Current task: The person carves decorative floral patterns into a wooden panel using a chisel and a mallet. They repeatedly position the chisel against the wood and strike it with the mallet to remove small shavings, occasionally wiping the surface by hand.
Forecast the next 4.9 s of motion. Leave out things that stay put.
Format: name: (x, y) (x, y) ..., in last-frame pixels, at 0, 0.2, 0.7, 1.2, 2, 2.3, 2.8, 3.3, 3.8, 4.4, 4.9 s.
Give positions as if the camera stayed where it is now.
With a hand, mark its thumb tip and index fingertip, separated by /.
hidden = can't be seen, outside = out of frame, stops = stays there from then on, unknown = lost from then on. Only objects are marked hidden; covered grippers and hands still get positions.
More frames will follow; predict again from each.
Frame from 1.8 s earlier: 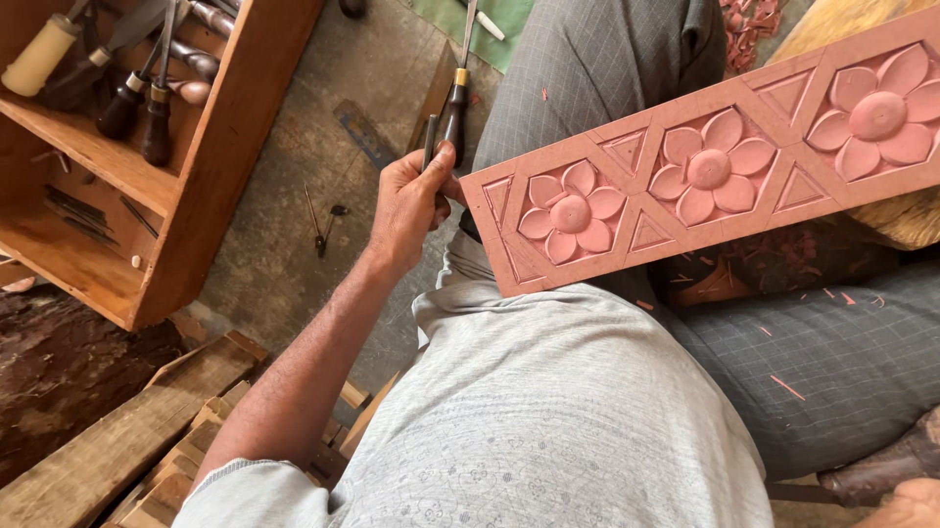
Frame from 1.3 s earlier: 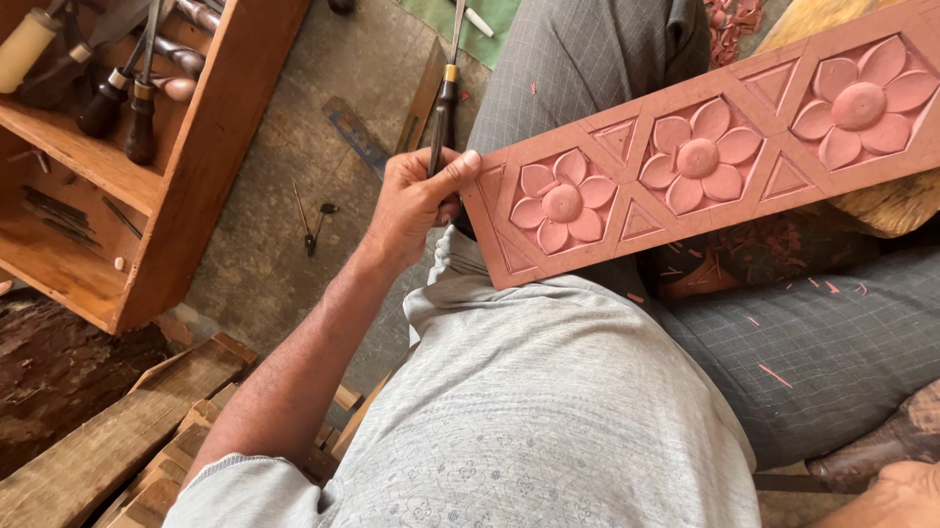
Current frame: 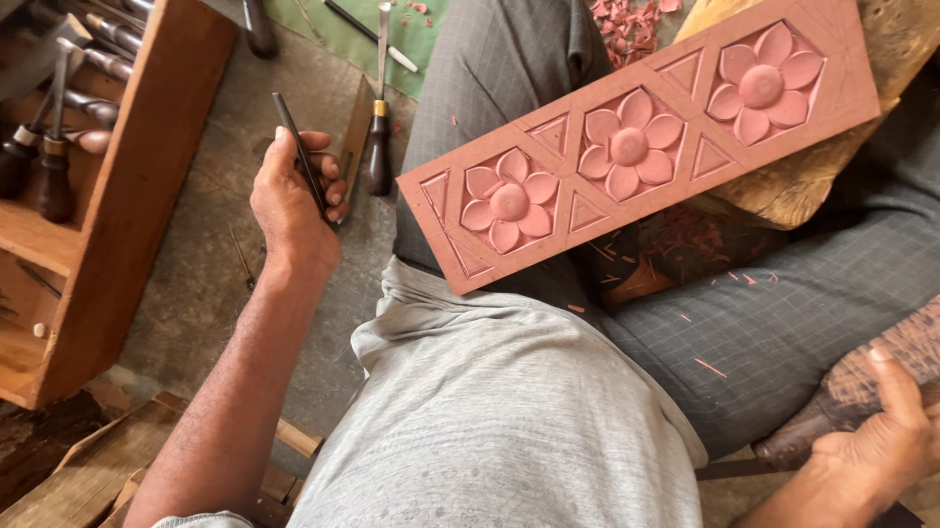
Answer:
flat steel chisel: (304, 158) (305, 152) (295, 100) (351, 62) (504, 19) (510, 25) (568, 26) (561, 73) (563, 105) (578, 202) (636, 259)
two-toned wooden mallet: (869, 381) (874, 382) (876, 388) (831, 384) outside outside (936, 415) (925, 417) (923, 414) stops
left hand: (277, 130)/(319, 145) (288, 129)/(320, 141) (277, 73)/(284, 92) (351, 51)/(342, 37) (519, 44)/(517, 27) (523, 43)/(522, 23) (582, 54)/(583, 29) (583, 92)/(583, 80) (587, 130)/(578, 104) (581, 193)/(582, 202) (649, 288)/(646, 272)
right hand: (883, 355)/(915, 353) (875, 364)/outside (883, 372)/(939, 365) (863, 340)/(872, 339) (874, 418)/(937, 422) (863, 419)/(925, 418) (850, 422)/(902, 422) (840, 422)/(897, 424) stops

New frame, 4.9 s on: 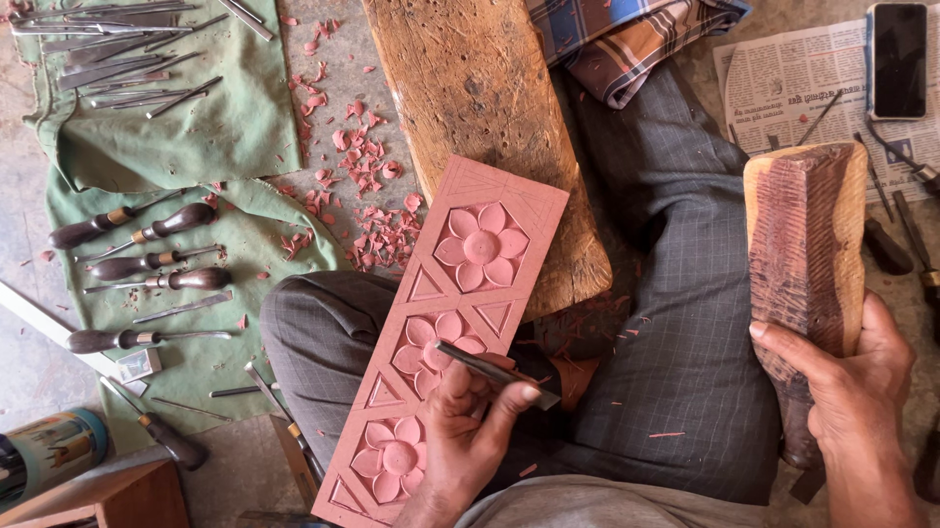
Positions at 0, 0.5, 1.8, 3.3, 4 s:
flat steel chisel: (495, 373) (483, 363) (512, 358) (364, 369) (413, 317)
two-toned wooden mallet: (805, 271) (809, 270) (807, 268) (809, 268) (837, 235)
left hand: (521, 385)/(512, 374) (503, 375)/(501, 359) (533, 375)/(525, 345) (374, 368)/(375, 350) (421, 313)/(395, 309)
right hand: (764, 328)/(802, 296) (767, 328)/(803, 296) (766, 324)/(805, 287) (766, 321)/(804, 289) (759, 314)/(795, 275)

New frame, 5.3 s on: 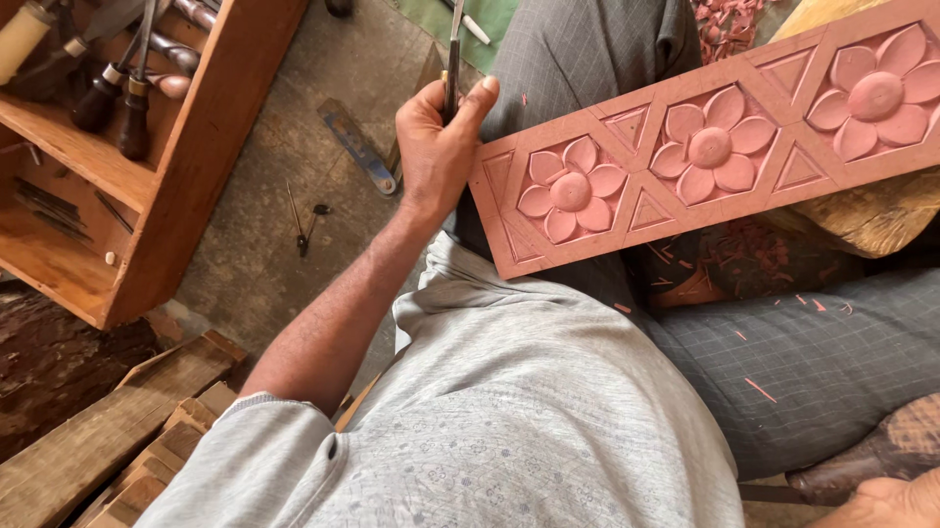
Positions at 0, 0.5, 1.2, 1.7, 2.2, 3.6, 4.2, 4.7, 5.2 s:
flat steel chisel: (446, 97) (420, 128) (428, 81) (442, 10) (531, 4) outside outside outside outside
two-toned wooden mallet: (884, 452) outside (923, 450) outside outside outside outside stops
left hand: (485, 85)/(472, 121) (463, 134)/(442, 163) (463, 97)/(444, 135) outside (546, 16)/outside outside outside outside outside
right hand: (918, 418)/outside (934, 428)/outside outside outside outside outside outside stops

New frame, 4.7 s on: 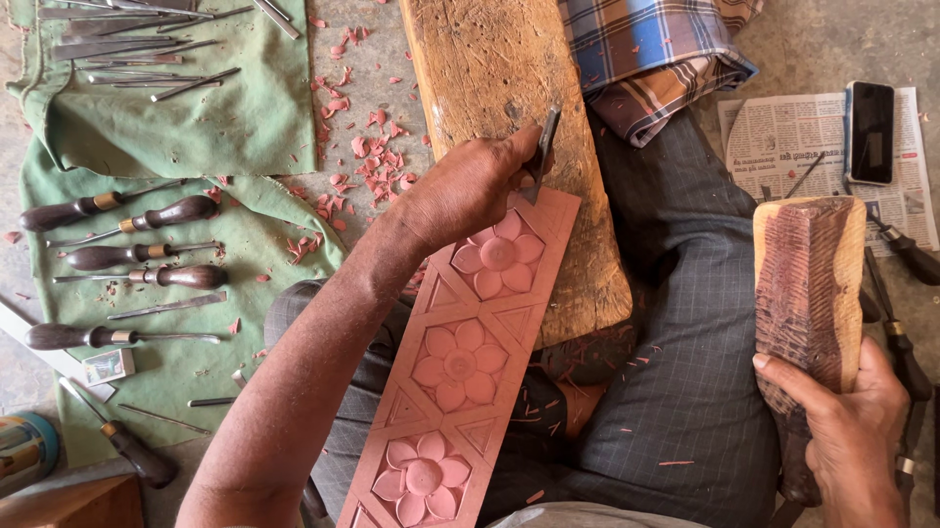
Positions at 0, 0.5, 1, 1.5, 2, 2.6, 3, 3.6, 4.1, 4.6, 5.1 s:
flat steel chisel: (542, 153) (537, 166) (542, 181) hidden hidden (548, 184) (551, 187) (556, 190) (557, 186) (557, 191) (559, 198)
two-toned wooden mallet: (808, 315) (808, 317) (729, 229) (596, 162) (643, 151) (671, 144) (625, 167) (673, 148) (679, 149) (707, 138) (647, 152)
left hand: (525, 174)/(532, 161) (512, 181)/(534, 159) (509, 201)/(530, 181) (499, 198)/(531, 179) (506, 203)/(527, 193) (514, 207)/(536, 188) (509, 202)/(547, 178) (513, 208)/(539, 188) (510, 209)/(543, 180) (509, 209)/(553, 173) (510, 212)/(552, 188)
right hand: (767, 358)/(799, 336) (767, 361)/(800, 336) (730, 307)/(817, 232) (693, 179)/(684, 149) (706, 195)/(706, 155) (726, 199)/(792, 143) (699, 206)/(738, 156) (729, 213)/(769, 141) (724, 212)/(781, 144) (728, 221)/(781, 146) (712, 205)/(732, 161)

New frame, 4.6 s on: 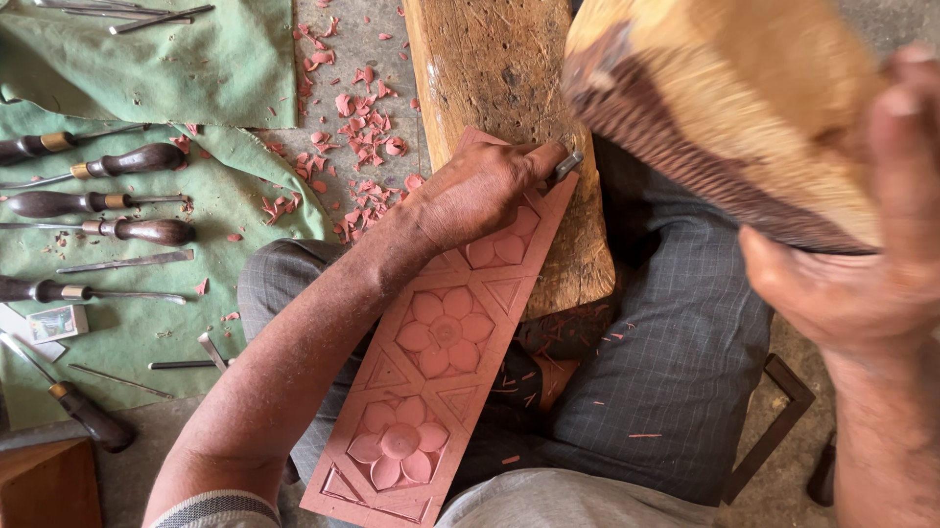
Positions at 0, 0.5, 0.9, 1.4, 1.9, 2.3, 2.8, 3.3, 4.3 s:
flat steel chisel: (562, 169) (563, 177) (567, 178) (570, 182) (576, 186) (571, 179) (571, 183) (572, 182) (560, 108)
two-toned wooden mallet: (742, 114) (672, 129) (685, 131) (825, 132) (696, 141) (706, 141) (776, 138) (747, 141) (753, 159)
left hand: (512, 186)/(560, 150) (511, 189)/(556, 166) (519, 195)/(558, 168) (529, 199)/(562, 172) (529, 198)/(574, 168) (523, 203)/(569, 162) (531, 196)/(553, 175) (526, 199)/(558, 176) (544, 131)/(556, 121)
right hand: (747, 204)/(834, 121) (726, 188)/(773, 137) (730, 209)/(794, 127) (728, 232)/(824, 147) (746, 207)/(804, 148) (745, 214)/(816, 145) (755, 233)/(860, 182) (732, 228)/(822, 162) (747, 255)/(870, 188)

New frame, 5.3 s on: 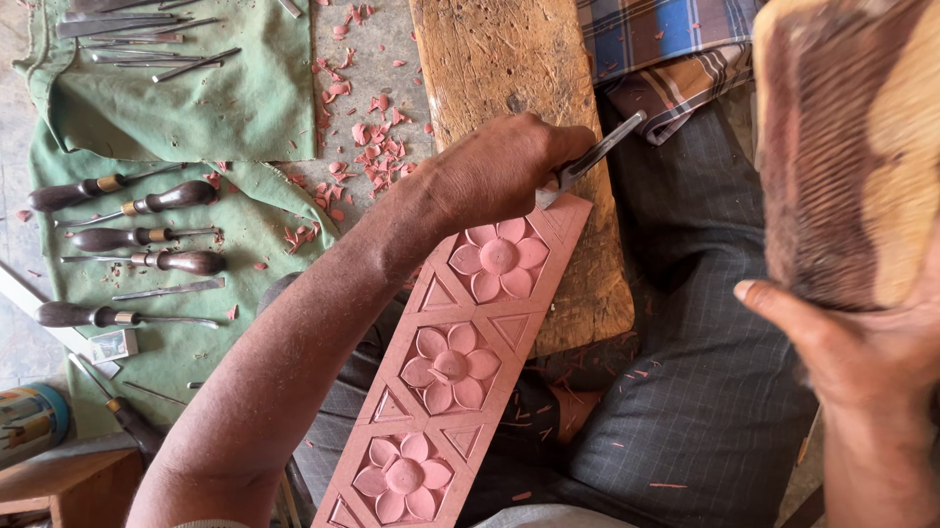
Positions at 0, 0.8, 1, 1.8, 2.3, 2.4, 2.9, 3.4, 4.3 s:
flat steel chisel: (592, 155) (593, 166) (586, 159) (595, 186) (595, 176) (598, 180) (604, 202) (603, 188) (598, 217)
two-toned wooden mallet: (852, 154) (746, 136) (771, 142) (730, 160) (780, 167) (785, 168) (728, 176) (780, 182) (731, 199)
left hand: (553, 172)/(577, 167) (550, 175)/(577, 170) (562, 173)/(574, 171) (547, 194)/(582, 184) (555, 190)/(577, 184) (547, 194)/(578, 187) (559, 198)/(599, 193) (556, 200)/(586, 196) (537, 212)/(582, 205)
right hand: (759, 287)/(873, 185) (759, 220)/(852, 125) (739, 234)/(877, 126) (755, 234)/(838, 163) (736, 258)/(875, 168) (736, 260)/(879, 169) (762, 248)/(842, 187) (747, 271)/(884, 189) (761, 282)/(859, 228)

